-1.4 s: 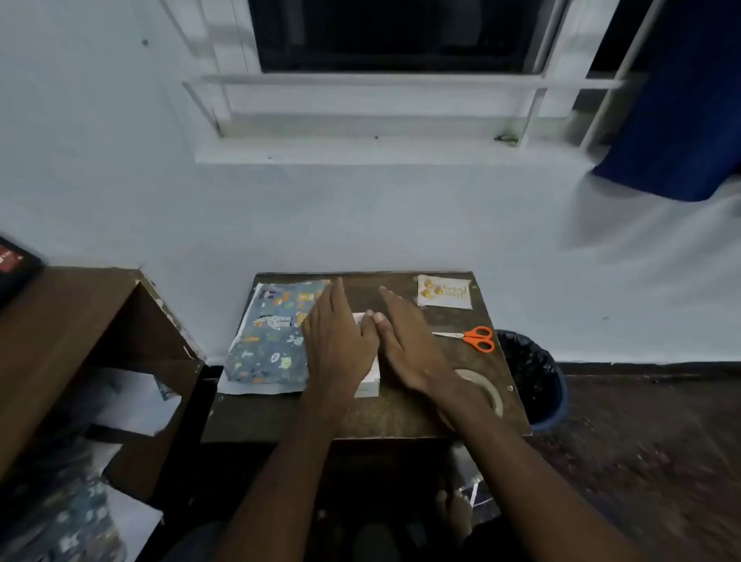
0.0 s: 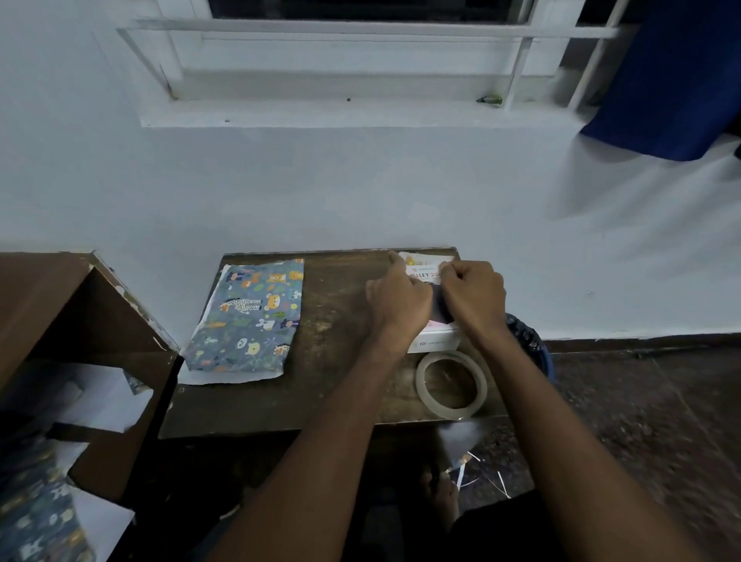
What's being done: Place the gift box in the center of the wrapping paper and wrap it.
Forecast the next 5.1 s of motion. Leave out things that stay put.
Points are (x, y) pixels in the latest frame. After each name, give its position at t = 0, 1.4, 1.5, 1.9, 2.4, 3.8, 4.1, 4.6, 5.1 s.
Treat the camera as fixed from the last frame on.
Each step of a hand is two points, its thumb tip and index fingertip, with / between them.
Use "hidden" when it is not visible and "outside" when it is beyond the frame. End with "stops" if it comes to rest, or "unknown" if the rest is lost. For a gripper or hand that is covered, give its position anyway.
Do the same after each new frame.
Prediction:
white product gift box: (432, 311) (431, 308) (431, 308) (431, 308) (431, 308) (429, 309) (431, 295) (358, 282) (318, 297)
blue patterned wrapping paper with white back: (248, 321) (253, 315) (254, 317) (253, 330) (281, 326) (298, 318) (301, 318) (283, 335) (283, 335)
left hand: (408, 284)/(392, 255) (268, 327)/(223, 306) (272, 327)/(223, 303) (234, 291)/(220, 311) (301, 299)/(313, 287) (381, 342)/(369, 298) (392, 309)/(374, 282) (342, 272)/(349, 278) (290, 280)/(305, 285)
right hand: (452, 269)/(456, 293) (273, 334)/(273, 310) (275, 335)/(278, 307) (266, 295)/(278, 324) (310, 279)/(299, 286) (410, 349)/(408, 268) (418, 330)/(420, 243) (347, 288)/(383, 225) (326, 295)/(328, 282)

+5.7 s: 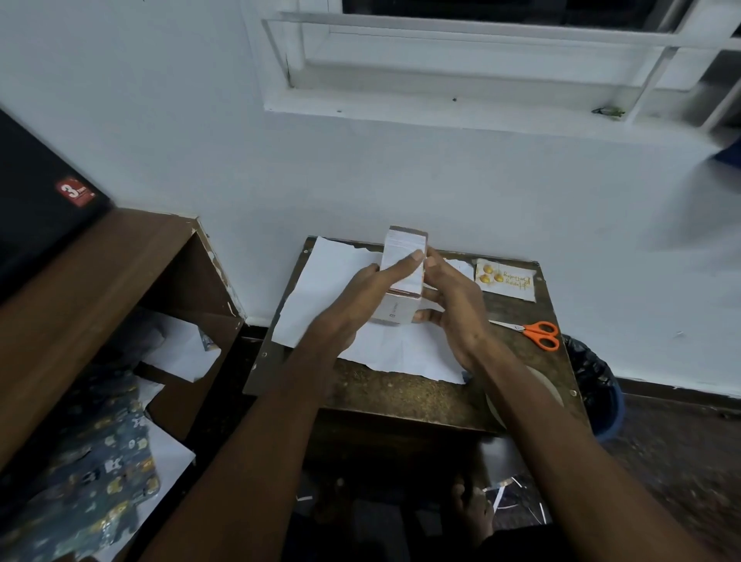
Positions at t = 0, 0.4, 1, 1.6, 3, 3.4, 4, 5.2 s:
white product gift box: (399, 276) (396, 279) (380, 289) (376, 292) (373, 297) (374, 297) (384, 297) (403, 283)
blue patterned wrapping paper with white back: (373, 319) (373, 319) (373, 319) (373, 319) (378, 329) (384, 330) (399, 328) (421, 314)
left hand: (421, 251)/(417, 260) (379, 259)/(393, 260) (371, 263)/(369, 271) (368, 273)/(370, 270) (320, 290)/(318, 272) (338, 297)/(341, 259) (363, 284)/(358, 239) (417, 294)/(389, 260)
right hand: (430, 262)/(421, 245) (412, 276)/(436, 244) (392, 287)/(394, 263) (388, 299)/(379, 276) (362, 313)/(383, 275) (363, 329)/(388, 272) (372, 328)/(386, 277) (452, 298)/(483, 278)

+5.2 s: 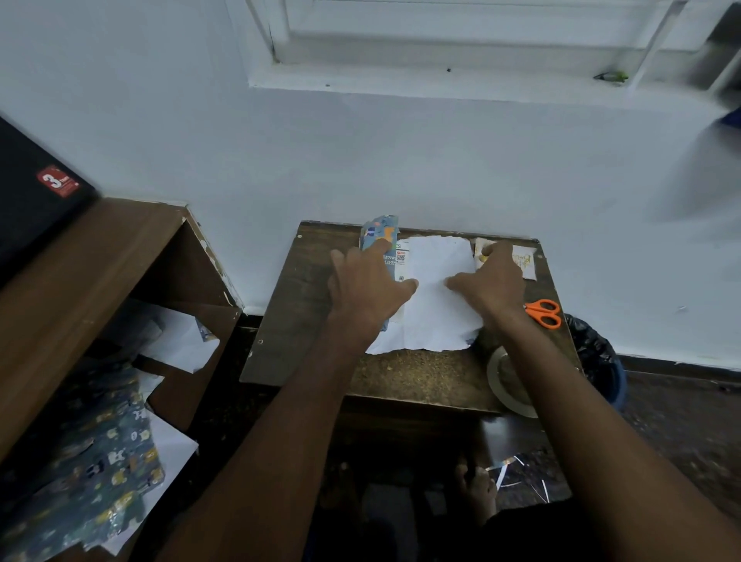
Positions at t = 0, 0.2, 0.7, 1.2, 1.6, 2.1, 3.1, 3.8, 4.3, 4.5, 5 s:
white product gift box: (399, 264) (398, 265) (403, 265) hidden hidden hidden hidden hidden hidden (378, 292) (385, 302)
blue patterned wrapping paper with white back: (419, 294) (418, 290) (409, 294) (387, 294) (388, 289) (385, 290) (387, 295) (388, 302) (379, 301) (378, 311) (390, 336)
left hand: (415, 275)/(385, 242) (403, 275)/(380, 238) (412, 270)/(394, 250) (419, 258)/(414, 280) (399, 262)/(388, 275) (386, 264)/(392, 266) (378, 264)/(381, 272) (376, 271)/(383, 265) (376, 244)/(387, 258) (374, 241)/(384, 254) (369, 262)/(378, 251)
right hand: (451, 278)/(482, 257) (442, 278)/(461, 260) (423, 273)/(430, 258) (420, 253)/(418, 246) (399, 294)/(414, 264) (387, 320)/(406, 280) (405, 284)/(462, 245) (412, 277)/(452, 252) (398, 289)/(401, 264) (386, 306)/(399, 278) (405, 334)/(398, 274)

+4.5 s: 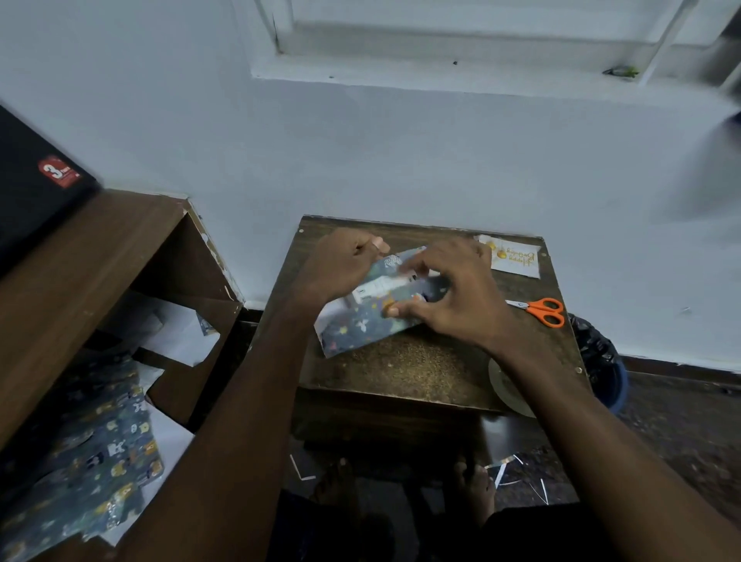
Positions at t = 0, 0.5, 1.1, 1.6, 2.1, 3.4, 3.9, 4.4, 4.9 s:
white product gift box: (380, 287) (387, 298) (391, 304) (386, 307) (384, 316) (400, 314) (401, 305) (399, 299) hidden
blue patterned wrapping paper with white back: (380, 307) (391, 333) (397, 339) (396, 337) (401, 342) (400, 333) (390, 321) (390, 309) (387, 301)
left hand: (376, 236)/(386, 250) (371, 258)/(380, 246) (359, 254)/(378, 247) (376, 240)/(378, 238) (386, 281)/(396, 285) (407, 316)/(407, 287) (404, 305)/(406, 276) (405, 306)/(406, 279) (409, 236)/(393, 290)
right hand: (388, 302)/(401, 274) (406, 331)/(400, 269) (417, 326)/(393, 268) (416, 318)/(394, 278) (405, 320)/(404, 297) (419, 324)/(423, 297) (431, 367)/(408, 353) (437, 338)/(401, 342) (429, 284)/(410, 272)

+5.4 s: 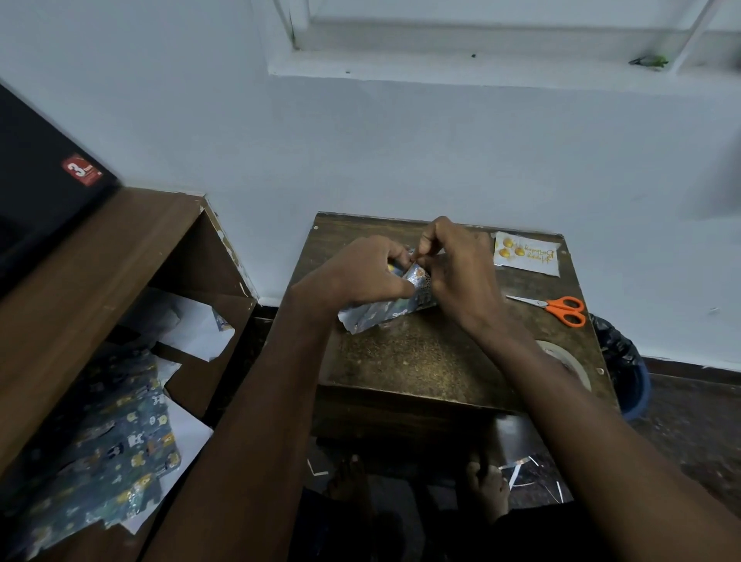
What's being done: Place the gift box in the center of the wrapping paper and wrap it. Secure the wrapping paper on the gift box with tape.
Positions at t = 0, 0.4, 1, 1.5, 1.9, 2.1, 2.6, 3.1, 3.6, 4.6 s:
blue patterned wrapping paper with white back: (403, 294) (404, 290) (400, 291) (399, 293) (405, 291) (404, 293) (403, 291) (413, 292) (413, 289) (421, 290)
roll of clear tape: (552, 374) (552, 374) (552, 374) (552, 374) (552, 374) (552, 374) (552, 374) (552, 374) (552, 374) (505, 292)
left hand: (408, 288)/(410, 280) (397, 283)/(390, 283) (389, 277)/(383, 276) (381, 276)/(399, 247) (396, 274)/(404, 269) (404, 272)/(404, 266) (394, 272)/(404, 239) (417, 259)/(442, 224) (446, 270)/(464, 253) (462, 238)/(480, 251)
right hand: (432, 264)/(426, 254) (428, 270)/(434, 271) (417, 273)/(432, 274) (406, 279)/(422, 266) (415, 277)/(417, 258) (415, 278)/(423, 265) (425, 280)/(424, 265) (433, 281)/(428, 282) (479, 287)/(466, 286) (495, 285)/(484, 267)

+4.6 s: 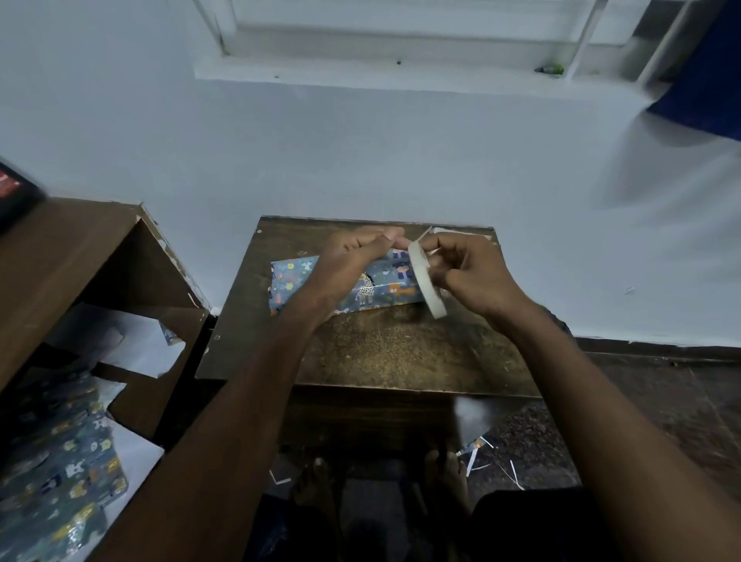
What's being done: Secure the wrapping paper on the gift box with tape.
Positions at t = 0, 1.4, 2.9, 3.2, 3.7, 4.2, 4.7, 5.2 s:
roll of clear tape: (427, 279) (417, 292) (388, 291) (393, 281) (394, 287) (392, 288) (407, 296) (409, 310)
left hand: (391, 233)/(409, 244) (396, 243)/(396, 257) (373, 221)/(384, 232) (374, 215)/(396, 236) (388, 244)/(392, 237) (383, 242)/(387, 237) (402, 261)/(400, 233) (416, 274)/(415, 247)
right hand: (427, 276)/(414, 259) (411, 275)/(396, 284) (396, 284)/(384, 250) (402, 273)/(394, 240) (405, 269)/(396, 244) (404, 278)/(395, 258) (418, 294)/(414, 278) (466, 291)/(447, 278)

